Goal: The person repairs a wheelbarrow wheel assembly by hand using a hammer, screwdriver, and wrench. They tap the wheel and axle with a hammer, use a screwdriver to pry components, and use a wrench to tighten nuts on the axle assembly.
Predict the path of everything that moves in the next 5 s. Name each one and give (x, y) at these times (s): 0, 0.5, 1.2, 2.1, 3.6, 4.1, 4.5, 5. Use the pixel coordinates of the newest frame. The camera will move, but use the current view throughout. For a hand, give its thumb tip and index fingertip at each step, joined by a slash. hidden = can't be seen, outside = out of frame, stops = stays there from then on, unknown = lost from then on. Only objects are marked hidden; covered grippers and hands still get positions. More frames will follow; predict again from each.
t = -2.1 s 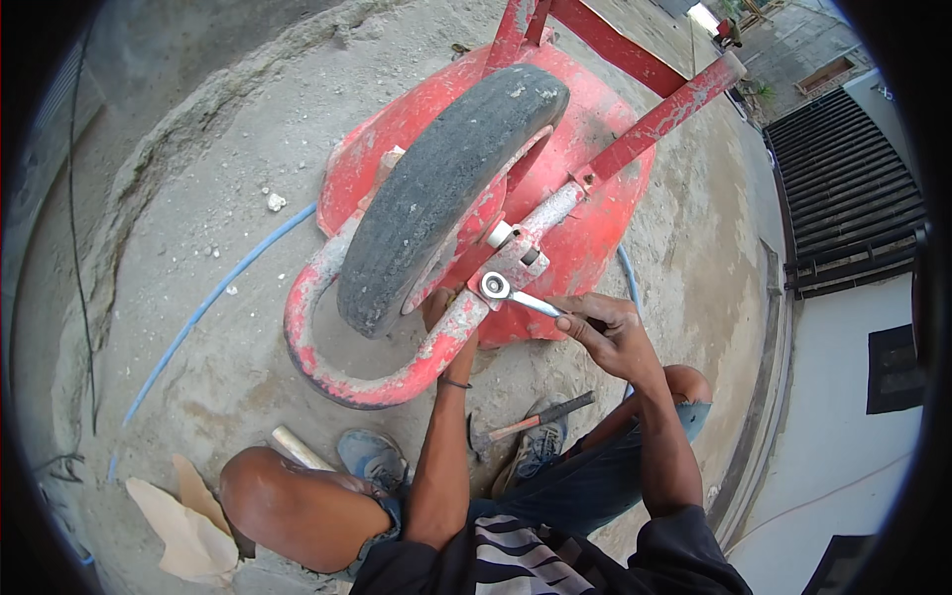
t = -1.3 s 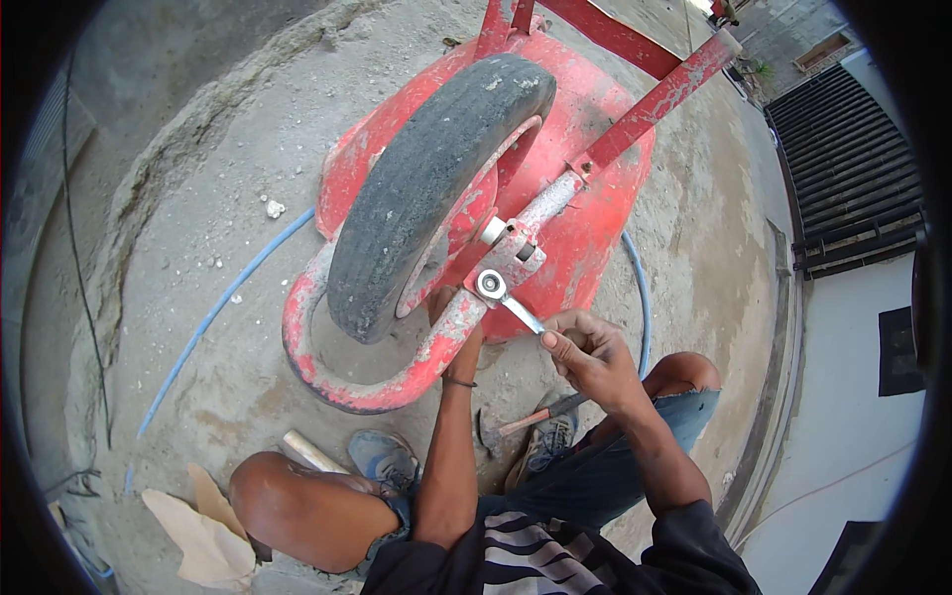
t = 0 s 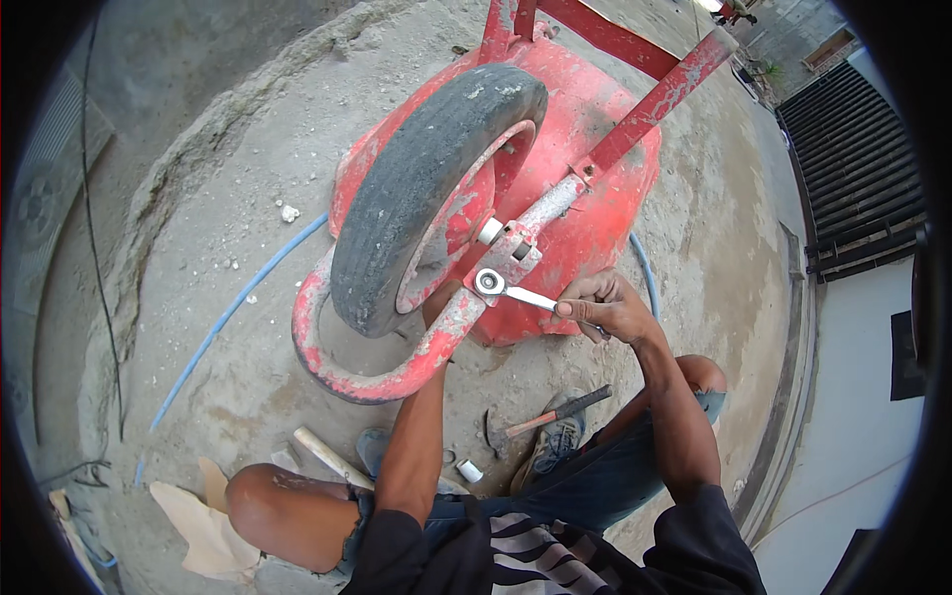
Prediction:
silver ratcheting combination wrench: (541, 302) (479, 340) (525, 327) (506, 334) (546, 303) (531, 301) (516, 320) (484, 341)
right hand: (560, 308)/(558, 323) (481, 358)/(459, 384) (531, 335)/(531, 361) (515, 342)/(508, 377) (554, 292)/(561, 329) (548, 297)/(562, 337) (523, 319)/(531, 360) (488, 337)/(463, 370)

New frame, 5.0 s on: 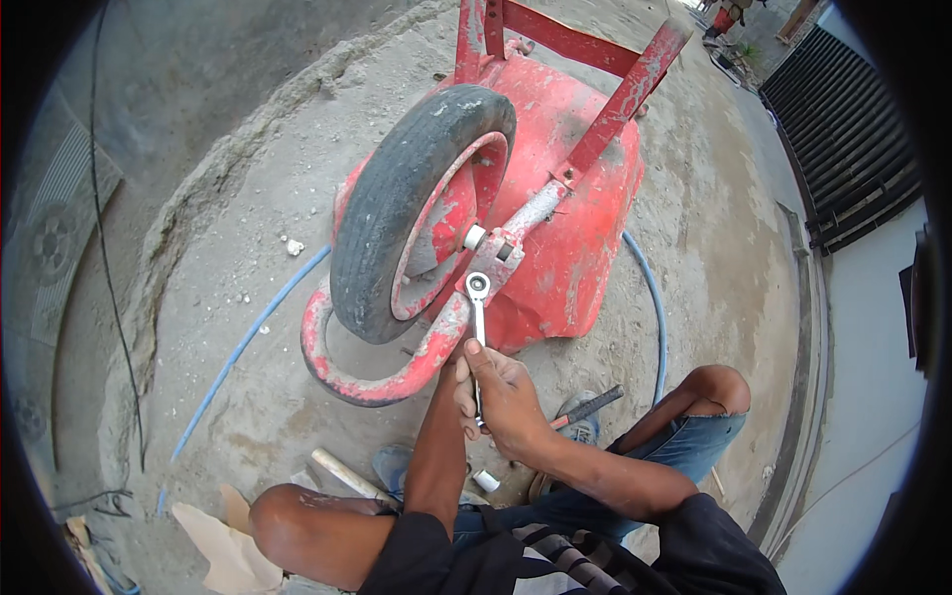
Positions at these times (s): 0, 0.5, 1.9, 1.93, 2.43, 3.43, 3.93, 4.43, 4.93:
silver ratcheting combination wrench: (479, 342) (533, 297) (525, 309) (517, 313) (494, 340) (489, 341) (531, 301) (478, 345) (534, 301)
right hand: (482, 337)/(463, 371) (542, 295)/(542, 317) (515, 309)/(534, 334) (503, 315)/(526, 340) (498, 328)/(481, 354) (498, 322)/(482, 358) (523, 293)/(535, 321) (492, 316)/(474, 352) (525, 297)/(538, 320)

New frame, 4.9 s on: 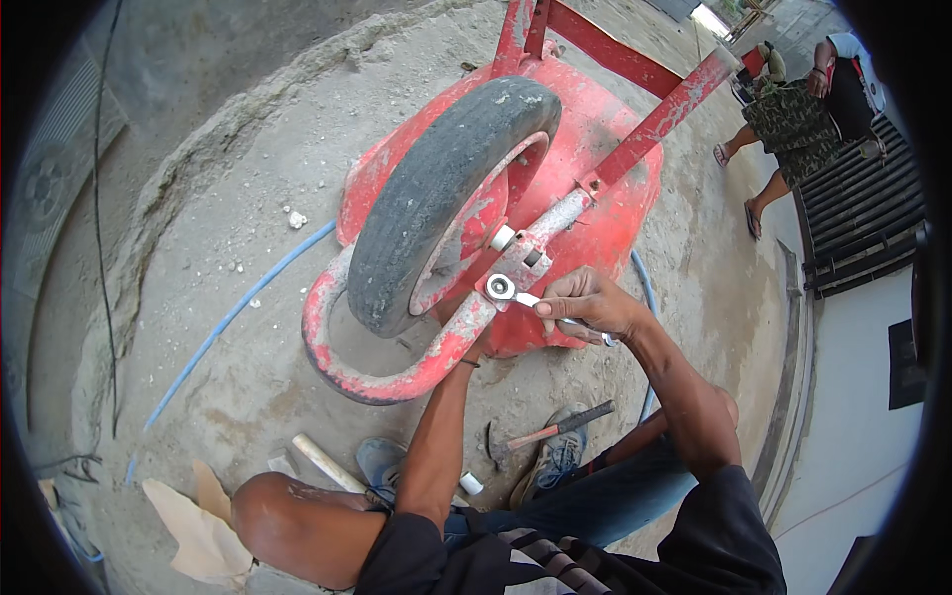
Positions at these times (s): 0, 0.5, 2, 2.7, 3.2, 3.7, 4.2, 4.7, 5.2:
silver ratcheting combination wrench: (549, 309) (543, 322) (545, 314) (541, 316) (520, 338) (528, 330) (530, 324) (500, 352) (532, 325)
right hand: (541, 304)/(549, 330) (537, 314)/(545, 349) (527, 312)/(541, 338) (533, 313)/(544, 335) (517, 326)/(516, 360) (524, 322)/(517, 344) (526, 316)/(529, 348) (502, 329)/(482, 361) (529, 318)/(539, 354)

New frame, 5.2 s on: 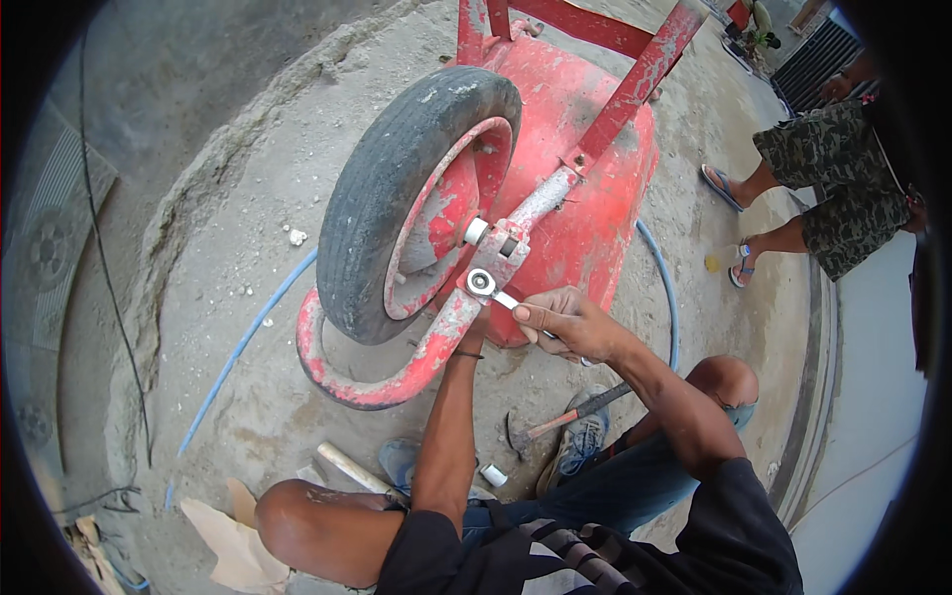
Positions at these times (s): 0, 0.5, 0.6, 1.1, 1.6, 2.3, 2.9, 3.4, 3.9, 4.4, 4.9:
silver ratcheting combination wrench: (527, 314) (485, 342) (507, 338) (534, 297) (526, 323) (534, 316) (528, 312) (477, 344) (659, 228) (595, 266) (494, 312)
yellow-handled screwdriver: hidden hidden hidden hidden hidden hidden hidden hidden (455, 327) (495, 288) (491, 293)
left hand: (484, 290)/(481, 284) (484, 293)/(479, 294) (485, 291)/(478, 288) (481, 282)/(473, 276) (486, 285)/(477, 274) (487, 287)/(481, 283) (490, 281)/(486, 283) (471, 305)/(469, 301) (477, 324)/(467, 338) (492, 271)/(504, 279) (493, 270)/(466, 252)
right hand: (522, 307)/(538, 342) (488, 325)/(473, 360) (509, 311)/(498, 347) (526, 288)/(533, 309) (524, 309)/(527, 338) (529, 302)/(530, 327) (516, 317)/(533, 342) (470, 327)/(461, 363) (663, 231)/(662, 250) (591, 274)/(580, 283) (492, 323)/(494, 303)

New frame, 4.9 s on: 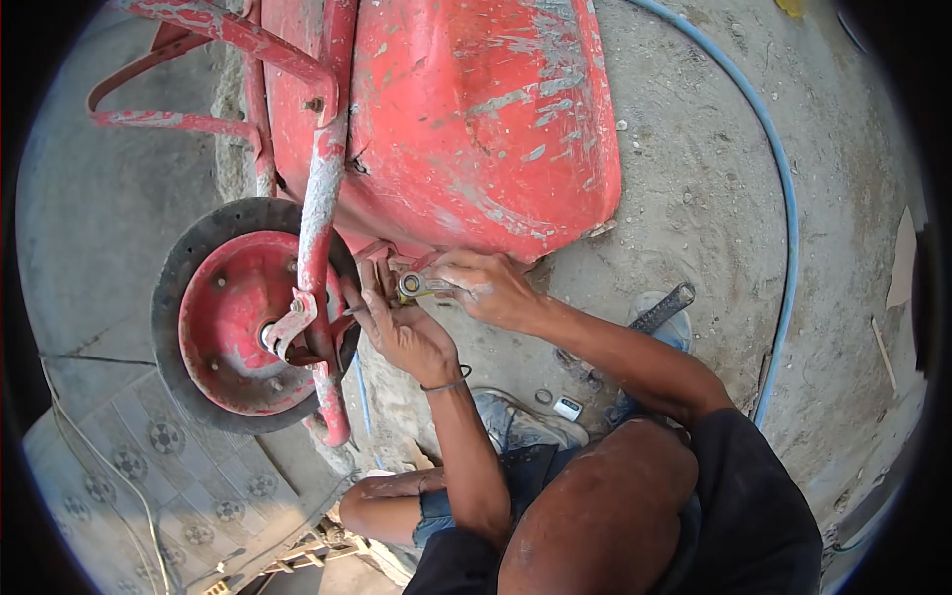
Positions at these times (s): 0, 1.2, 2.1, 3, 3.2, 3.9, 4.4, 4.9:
silver ratcheting combination wrench: (443, 284) (409, 266) (412, 260) (407, 252) (341, 256) (318, 244) (328, 268) (332, 240)
yellow-handled screwdriver: (400, 293) hidden (395, 270) hidden hidden hidden hidden hidden
left hand: (363, 295)/(359, 267) (352, 276)/(335, 268) (424, 268)/(391, 265) (445, 229)/(436, 230) (444, 229)/(435, 230) (448, 228)/(441, 229) stops
right hand: (451, 294)/(434, 277) (431, 267)/(406, 258) (415, 270)/(407, 260) (404, 253)/(399, 236) (343, 259)/(339, 249) (314, 237)/(312, 237) (340, 276)/(327, 265) (341, 232)/(329, 236)

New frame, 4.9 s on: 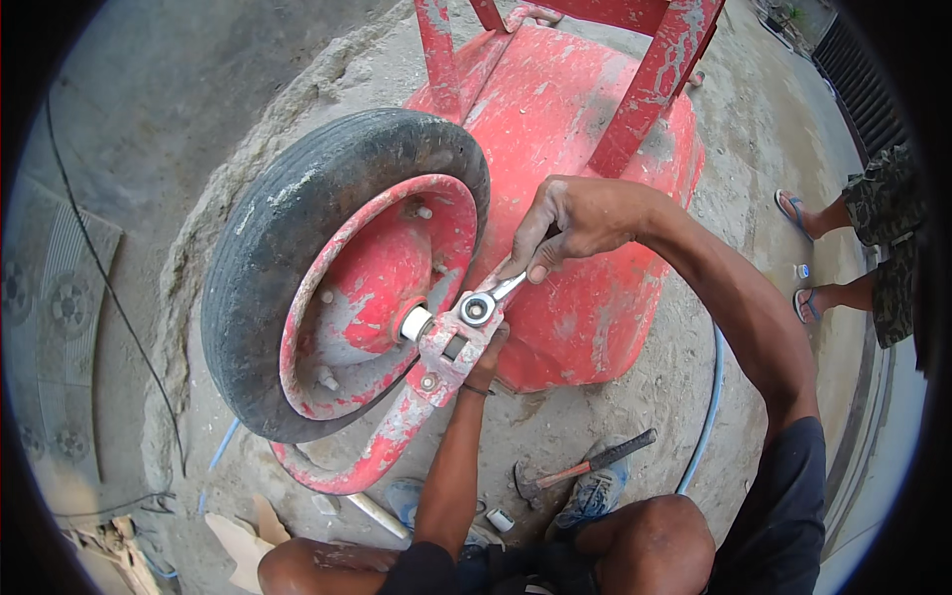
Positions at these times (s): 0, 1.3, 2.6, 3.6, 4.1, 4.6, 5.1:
silver ratcheting combination wrench: (516, 280) (532, 322) (496, 273) (516, 282) (527, 343) (510, 280) (524, 339)
right hand: (542, 282)/(511, 273) (569, 336)/(543, 308) (526, 264)/(493, 261) (547, 276)/(521, 268) (551, 373)/(535, 347) (545, 269)/(520, 266) (558, 362)/(543, 336)

